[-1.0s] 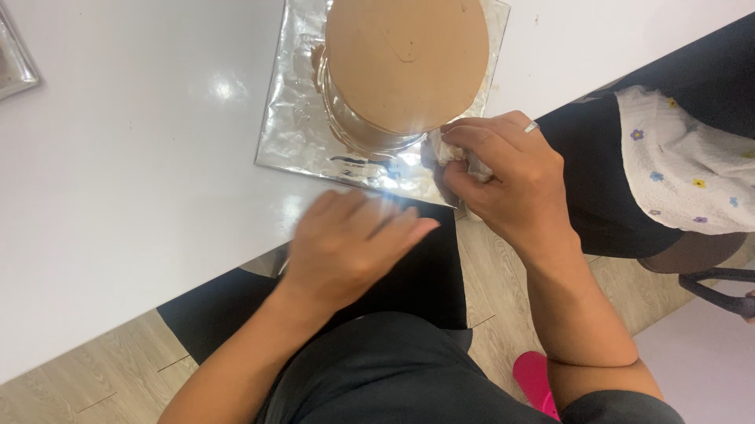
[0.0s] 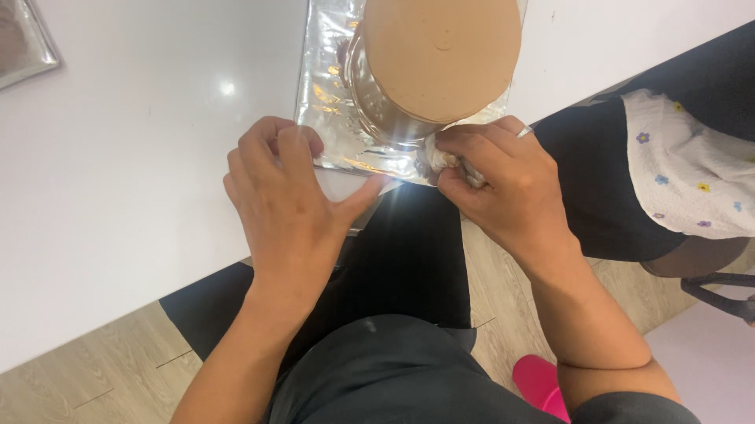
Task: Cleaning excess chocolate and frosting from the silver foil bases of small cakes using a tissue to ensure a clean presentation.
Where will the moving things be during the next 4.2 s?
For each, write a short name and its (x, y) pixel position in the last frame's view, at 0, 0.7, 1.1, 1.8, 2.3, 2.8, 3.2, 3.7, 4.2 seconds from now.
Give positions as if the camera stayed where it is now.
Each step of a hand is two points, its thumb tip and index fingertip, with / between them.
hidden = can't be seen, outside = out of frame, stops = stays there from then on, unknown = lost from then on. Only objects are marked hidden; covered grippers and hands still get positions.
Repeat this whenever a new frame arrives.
chocolate-frosted cake on silver foil base: (418, 80) (426, 75) (429, 70) (440, 70) (437, 66) (437, 66) (448, 48) (452, 44) (455, 44)
crumpled white tissue: (451, 160) (449, 162) (450, 157) (437, 159) (424, 180) (550, 139) (560, 127) (534, 111) (517, 120)
left hand: (384, 169)/(309, 154) (399, 168)/(328, 152) (400, 169)/(345, 158) (407, 169)/(349, 145) (376, 196)/(347, 144) (319, 168)/(343, 181) (424, 174)/(422, 181) (354, 138)/(289, 33) (375, 126)/outside
right hand: (457, 161)/(444, 147) (456, 159)/(443, 149) (461, 155)/(443, 144) (454, 158)/(434, 145) (436, 175)/(424, 157) (542, 137)/(557, 114) (542, 123)/(561, 104) (536, 117)/(530, 96) (524, 125)/(512, 110)

